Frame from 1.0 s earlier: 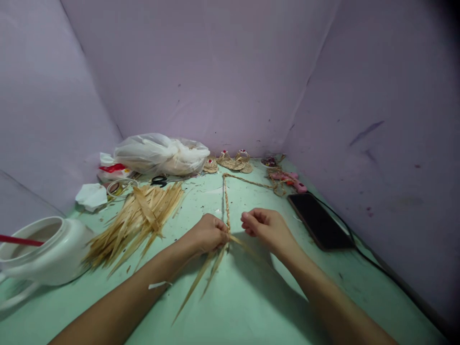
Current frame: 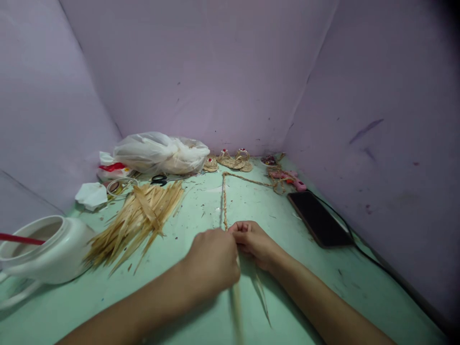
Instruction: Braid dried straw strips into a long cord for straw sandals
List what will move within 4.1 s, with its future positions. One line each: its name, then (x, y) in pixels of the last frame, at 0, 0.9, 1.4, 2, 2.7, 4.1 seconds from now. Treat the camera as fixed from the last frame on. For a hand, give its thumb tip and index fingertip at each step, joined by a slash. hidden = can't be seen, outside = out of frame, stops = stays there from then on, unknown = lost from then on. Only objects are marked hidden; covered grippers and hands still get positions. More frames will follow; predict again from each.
dried straw strip: (147, 209) (147, 209) (147, 209) (147, 209) (150, 213) (212, 249)
right hand: (228, 237)/(229, 238) (234, 249)/(231, 257) (233, 230)/(231, 233) (224, 239)/(229, 244) stops

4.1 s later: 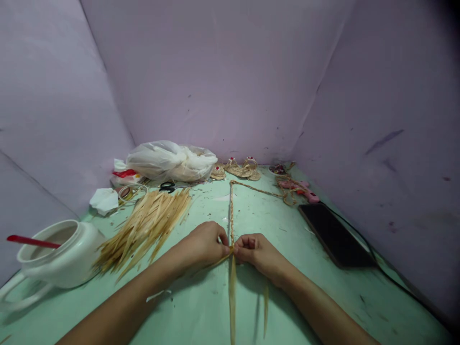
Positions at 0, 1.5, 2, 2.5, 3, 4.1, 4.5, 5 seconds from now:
dried straw strip: (218, 262) (228, 259) (224, 310) (231, 311) hidden hidden hidden hidden
left hand: (226, 251)/(226, 251) (228, 255)/(224, 261) (236, 256)/(234, 259) (242, 256)/(238, 256) (238, 259)/(238, 259) (235, 258)/(236, 260) (236, 256)/(234, 258) (227, 259)/(226, 267)
right hand: (231, 253)/(238, 257) (233, 253)/(237, 256) (238, 255)/(238, 253) (238, 254)/(238, 256) (238, 257)/(239, 259) (240, 271)/(238, 282) (236, 247)/(237, 254) (234, 255)/(236, 260)

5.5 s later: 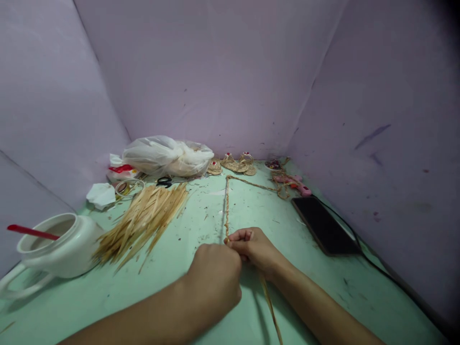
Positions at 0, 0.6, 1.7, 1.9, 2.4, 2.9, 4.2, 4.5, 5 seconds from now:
right hand: (227, 248)/(228, 245) (229, 248)/(228, 251) (241, 237)/(238, 239) (231, 244)/(232, 245) (231, 250)/(234, 254) (226, 251)/(227, 249) (239, 259)/(238, 267) (240, 265)/(236, 271) (239, 247)/(240, 239)

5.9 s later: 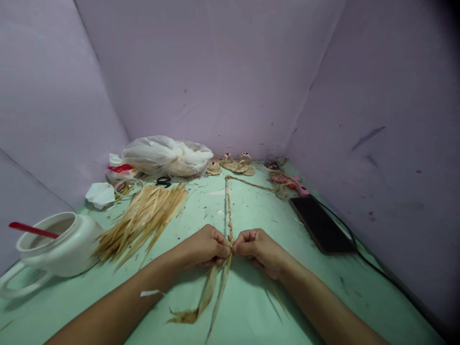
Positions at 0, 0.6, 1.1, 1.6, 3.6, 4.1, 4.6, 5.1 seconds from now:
braided straw cord: (231, 228) (228, 230) (229, 229) (230, 233) (238, 207) (245, 199) (211, 191) (200, 179)
right hand: (234, 250)/(237, 250) (229, 251)/(234, 252) (227, 259)/(231, 257) (237, 271)/(235, 280) (224, 174)/(227, 177) (231, 153)/(235, 154) (244, 143)/(242, 145) (214, 179)/(215, 184)

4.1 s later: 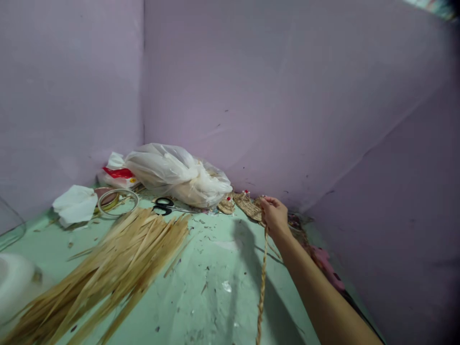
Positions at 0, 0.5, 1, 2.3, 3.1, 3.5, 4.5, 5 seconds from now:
braided straw cord: (264, 273) (230, 262) (219, 235) (230, 245) (232, 245) (233, 249) (256, 244) (244, 252)
right hand: (259, 199)/(263, 201) (281, 194)/(277, 194) (235, 237)/(234, 243) (231, 253)/(234, 243) (227, 246)/(227, 250) (230, 259)/(234, 261) (259, 237)/(260, 239) (245, 219)/(244, 222)

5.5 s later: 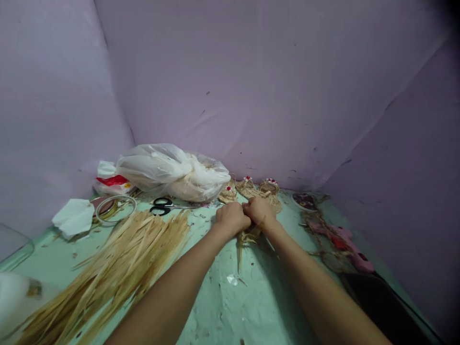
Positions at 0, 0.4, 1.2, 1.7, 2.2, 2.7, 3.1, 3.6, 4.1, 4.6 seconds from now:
braided straw cord: (248, 234) (246, 231) (250, 217) (252, 214) (248, 215) stops
dried straw strip: hidden hidden hidden hidden hidden hidden hidden hidden (116, 262) (195, 249)
left hand: (243, 219)/(240, 215) (243, 221)/(239, 219) (238, 229)/(237, 229) (240, 228)/(235, 224) (244, 226)/(234, 221) (243, 229)/(236, 225) (237, 225)/(236, 230) (183, 194)/(183, 197) (146, 225)/(146, 228) (221, 220)/(219, 221)
right hand: (245, 204)/(249, 209) (253, 224)/(252, 227) (257, 228)/(257, 231) (282, 221)/(281, 223) (250, 220)/(249, 225) (245, 227)/(247, 230) stops

